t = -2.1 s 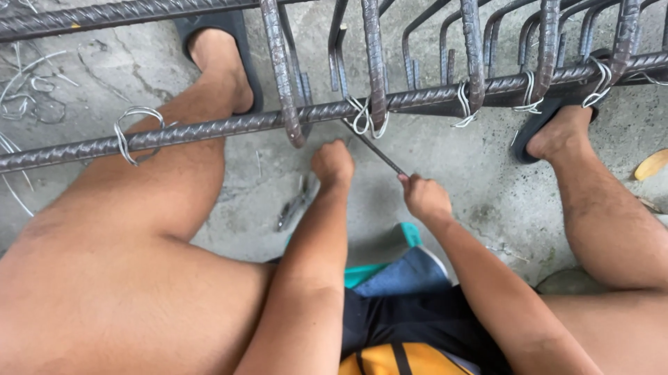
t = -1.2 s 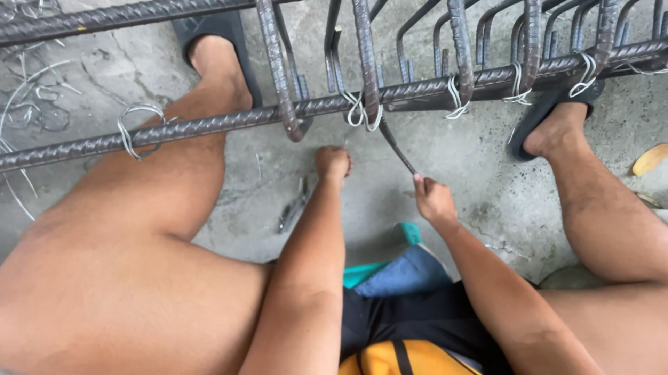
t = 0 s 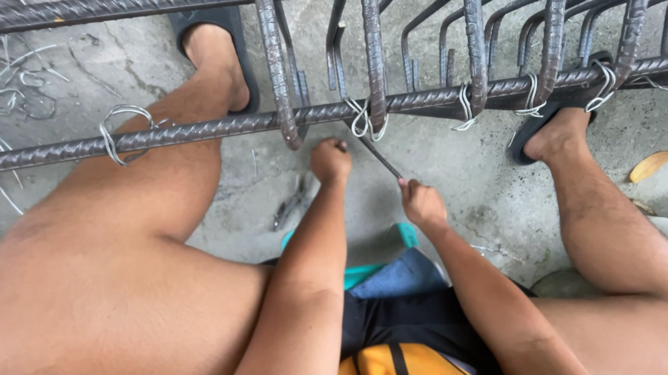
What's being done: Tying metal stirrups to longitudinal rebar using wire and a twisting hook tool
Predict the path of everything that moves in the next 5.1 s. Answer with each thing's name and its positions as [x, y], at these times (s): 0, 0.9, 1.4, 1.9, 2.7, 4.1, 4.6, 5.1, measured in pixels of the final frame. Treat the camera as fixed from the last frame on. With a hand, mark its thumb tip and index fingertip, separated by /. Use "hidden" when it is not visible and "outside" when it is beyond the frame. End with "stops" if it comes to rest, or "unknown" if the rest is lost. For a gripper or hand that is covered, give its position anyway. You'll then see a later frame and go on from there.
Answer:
left hand: [341, 147]/[343, 149] [341, 138]/[344, 144] [343, 138]/[345, 142] [343, 141]/[345, 145] [334, 142]/[333, 151] [337, 149]/[334, 155] [337, 148]/[333, 154] [327, 166]/[321, 164]

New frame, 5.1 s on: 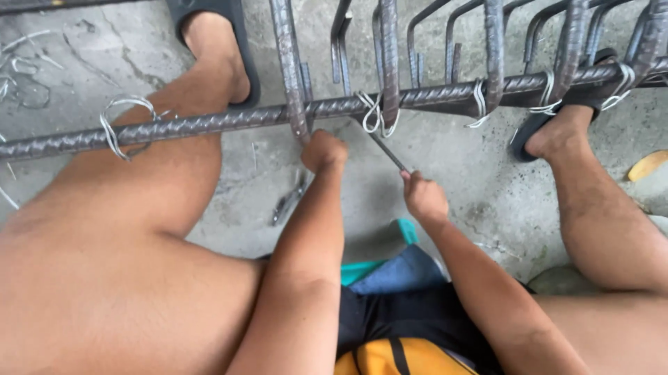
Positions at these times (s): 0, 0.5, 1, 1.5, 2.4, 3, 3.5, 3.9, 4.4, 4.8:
bent rebar twisting hook: [392, 157] [389, 157] [415, 149] [423, 151] [395, 164] [408, 155] [395, 159] [400, 153] [404, 158] [394, 154]
left hand: [330, 159]/[324, 157] [343, 140]/[340, 143] [352, 150]/[348, 153] [347, 153]/[342, 157] [347, 151]/[341, 154] [341, 145]/[340, 147] [352, 144]/[359, 150] [361, 157]/[364, 168] [350, 141]/[359, 148] [349, 146]/[358, 150]
right hand: [405, 175]/[415, 187] [403, 177]/[414, 189] [427, 170]/[422, 187] [430, 172]/[428, 188] [410, 185]/[418, 197] [417, 178]/[419, 194] [408, 179]/[415, 194] [412, 172]/[416, 189] [412, 178]/[413, 187] [406, 174]/[408, 192]

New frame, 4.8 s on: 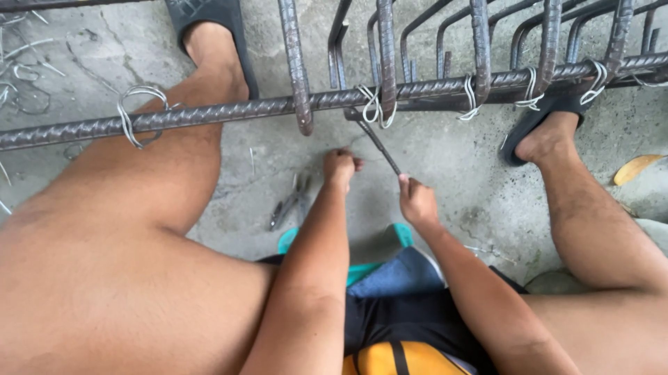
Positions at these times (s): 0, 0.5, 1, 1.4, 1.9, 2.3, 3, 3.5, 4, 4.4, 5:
bent rebar twisting hook: [389, 158] [387, 168] [385, 168] [384, 170] [396, 165] [388, 174] [639, 360] [592, 197] outside [613, 169] [648, 115]
short piece of tie wire: [357, 140] [355, 140] [354, 141] [353, 142] hidden hidden hidden hidden [450, 156] [462, 267] [509, 160]
left hand: [345, 152]/[354, 156] [346, 150]/[359, 162] [348, 154]/[359, 166] [347, 155]/[358, 164] [344, 162]/[350, 174] [391, 202]/[389, 209] unknown
right hand: [402, 177]/[404, 195] [401, 185]/[404, 203] [398, 183]/[404, 198] [398, 186]/[403, 203] [412, 185]/[411, 205] [389, 210]/[397, 190] outside/[662, 361] [494, 201]/[474, 238] [541, 232]/[538, 188] [505, 225]/[473, 212] [520, 181]/[497, 166]

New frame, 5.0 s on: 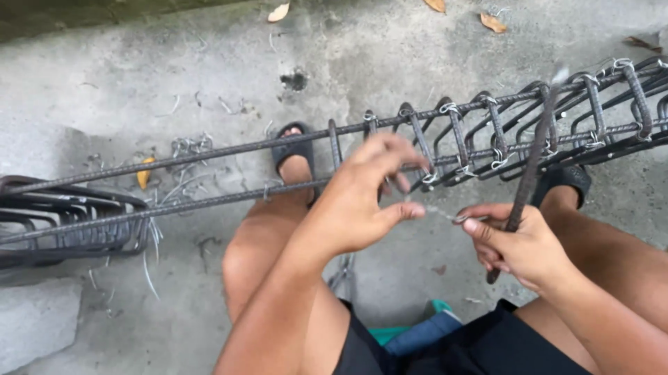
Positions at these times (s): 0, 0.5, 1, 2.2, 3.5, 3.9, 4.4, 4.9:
bent rebar twisting hook: [527, 182] [493, 188] [572, 217] [480, 228] [459, 257] [442, 272] [431, 276] [421, 280]
short piece of tie wire: [438, 211] [422, 203] [334, 88] [372, 136] hidden [314, 174] [319, 179] [324, 178]
left hand: [422, 215]/[428, 171] [427, 181]/[438, 196] [312, 130]/[336, 152] [343, 139]/[345, 157] [271, 166]/[273, 160] [291, 174]/[299, 168] [291, 174]/[295, 172] [292, 174]/[300, 175]
right hand: [471, 226]/[459, 219] [437, 240]/[428, 219] [554, 183]/[550, 208] [500, 228]/[493, 269] [459, 275]/[453, 286] [441, 278]/[452, 294] [427, 279]/[440, 299] [416, 288]/[436, 303]

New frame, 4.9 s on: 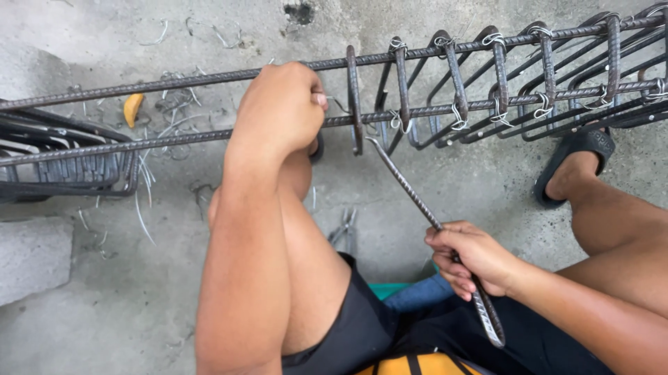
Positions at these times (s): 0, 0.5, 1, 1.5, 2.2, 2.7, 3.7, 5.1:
bent rebar twisting hook: [438, 229] [429, 246] [408, 242] [412, 235] [431, 216] [439, 214] [445, 212] [568, 164]
short piece of tie wire: [344, 110] [343, 111] [342, 115] [354, 117] [356, 118] [361, 124] [369, 125] [378, 117]
rectangular steel stirrup: [355, 100] [355, 100] [355, 100] [355, 100] [355, 100] [355, 100] [355, 94] [370, 91]
left hand: [309, 103]/[317, 106] [310, 105]/[320, 106] [313, 105]/[318, 107] [317, 122]/[318, 117] [335, 137]/[350, 130] [369, 152]/[378, 158] [378, 157]/[380, 157] [388, 162]/[386, 150]
right hand: [432, 237]/[452, 253] [425, 256]/[438, 272] [403, 248]/[419, 269] [409, 233]/[414, 259] [426, 219]/[433, 249] [430, 216]/[442, 243] [446, 226]/[430, 226] [529, 210]/[501, 134]

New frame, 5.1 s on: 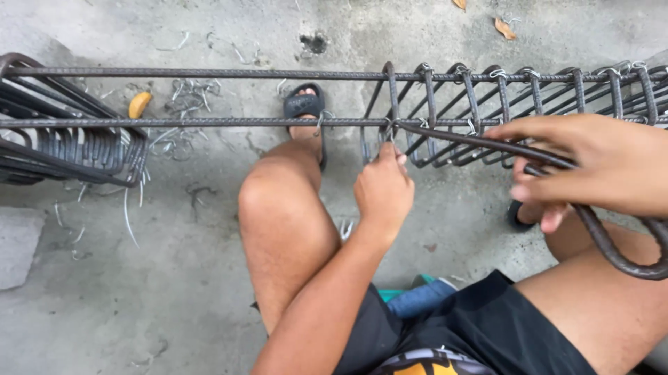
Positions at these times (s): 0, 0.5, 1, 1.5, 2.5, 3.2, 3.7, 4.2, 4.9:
bent rebar twisting hook: [548, 158] [511, 195] [486, 211] [435, 225] [504, 189] [487, 198] [459, 231] [506, 169] [463, 203]
short piece of tie wire: [390, 130] [398, 128] [390, 129] [388, 127] [379, 126] [376, 123] [392, 124] [386, 121] [387, 118]
rectangular steel stirrup: [381, 112] [385, 109] [384, 109] [398, 109] [386, 108] [379, 106] [386, 106] [388, 106] [381, 104]
left hand: [396, 169]/[395, 159] [406, 167]/[401, 163] [405, 180]/[392, 156] [414, 181]/[384, 154] [385, 154]/[374, 133] [386, 155]/[382, 133] [403, 156]/[389, 131] [407, 153]/[385, 125] [400, 136]/[388, 136]
right hand: [523, 193]/[496, 141] [530, 220]/[505, 236] [502, 246]/[512, 234] [482, 249]/[488, 243] [522, 213]/[517, 193] [509, 225]/[523, 206] [490, 278]/[467, 233] [555, 188]/[529, 196] [521, 231]/[503, 203]

